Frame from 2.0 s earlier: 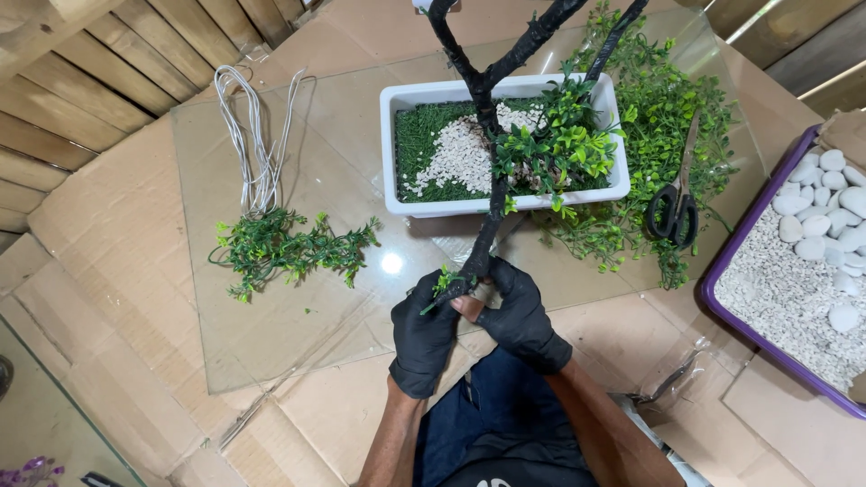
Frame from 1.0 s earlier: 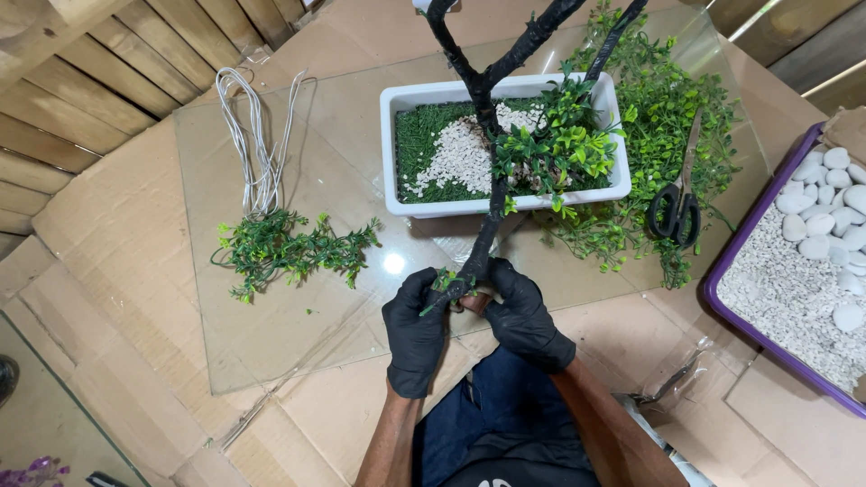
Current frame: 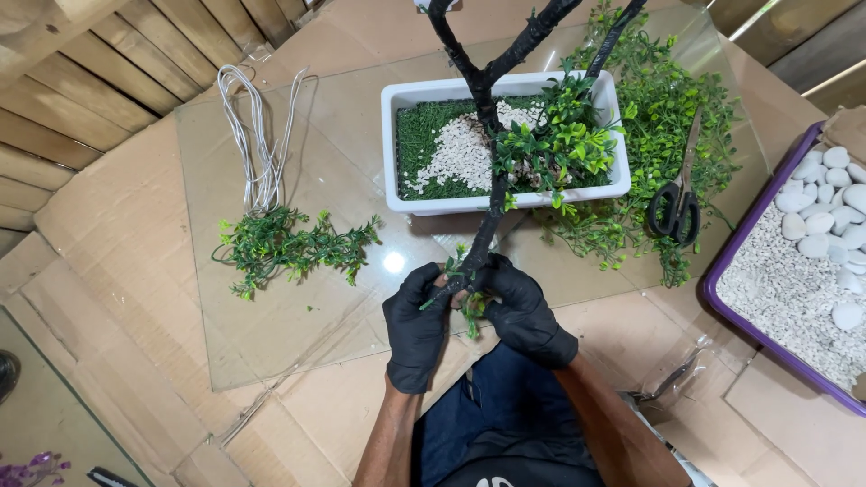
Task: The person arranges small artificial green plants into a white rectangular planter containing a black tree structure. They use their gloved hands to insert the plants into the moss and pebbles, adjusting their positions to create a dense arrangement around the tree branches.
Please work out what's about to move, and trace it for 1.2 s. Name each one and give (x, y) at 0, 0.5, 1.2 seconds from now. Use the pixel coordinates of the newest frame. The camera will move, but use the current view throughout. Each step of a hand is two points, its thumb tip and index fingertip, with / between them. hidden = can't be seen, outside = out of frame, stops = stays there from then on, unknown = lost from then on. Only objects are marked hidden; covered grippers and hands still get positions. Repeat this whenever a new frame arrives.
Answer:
small green artificial leaf sprig: (471, 303) (473, 271) (476, 277)
right hand: (471, 295)/(460, 275) (459, 279)/(469, 267) (467, 290)/(478, 277)

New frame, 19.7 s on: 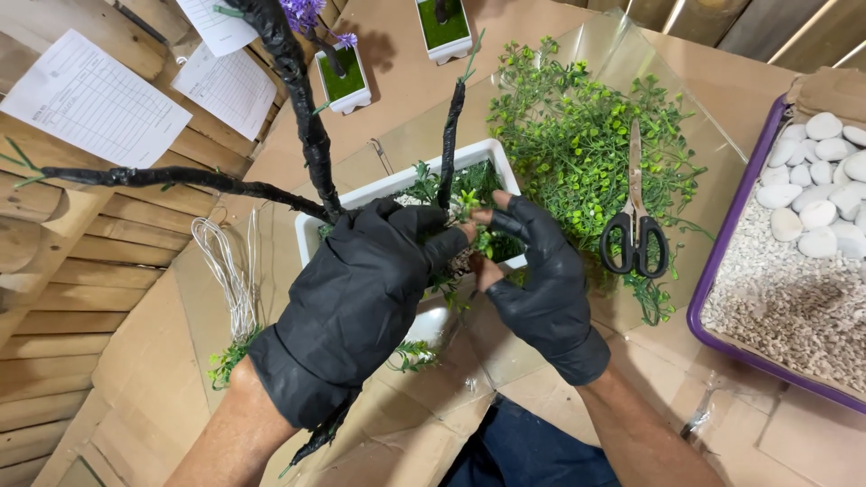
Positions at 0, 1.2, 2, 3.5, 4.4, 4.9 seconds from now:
small green artificial leaf sprig: (413, 356) (413, 356) (415, 358) (460, 332) (477, 352) (494, 348)
left hand: (439, 255)/(451, 226) (328, 421)/(327, 397) (376, 373)/(370, 352) (443, 374)/(437, 363) (452, 389)/(445, 373) (380, 402)/(375, 391)
right hand: (485, 258)/(504, 196) (472, 336)/(470, 333) (466, 337)/(469, 337) (471, 351)/(470, 341) (489, 381)/(499, 347) (498, 372)/(524, 370)

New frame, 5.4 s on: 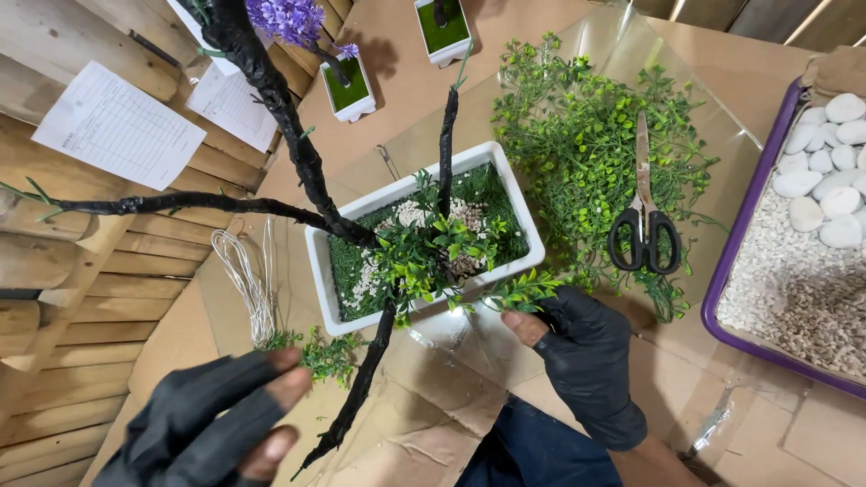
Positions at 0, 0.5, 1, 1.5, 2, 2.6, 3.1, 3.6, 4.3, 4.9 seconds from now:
small green artificial leaf sprig: (524, 291) (504, 258) (498, 251) (494, 241) (488, 237) stops
left hand: (280, 419)/(296, 374) (428, 286)/(458, 277) (424, 257)/(437, 261) (419, 240)/(425, 243) (403, 243)/(425, 242) (437, 227)/(415, 238) (433, 227)/(413, 237) (439, 228)/(416, 239) (422, 231)/(416, 243) (429, 226)/(416, 238)
right hand: (509, 318)/(520, 312) (506, 296)/(515, 272) (498, 287)/(508, 268) (488, 270)/(501, 267) (484, 268)/(494, 251) (483, 262)/(496, 253) (480, 263)/(492, 249) (482, 262)/(495, 252) (481, 261)/(493, 253) (483, 269)/(493, 248)

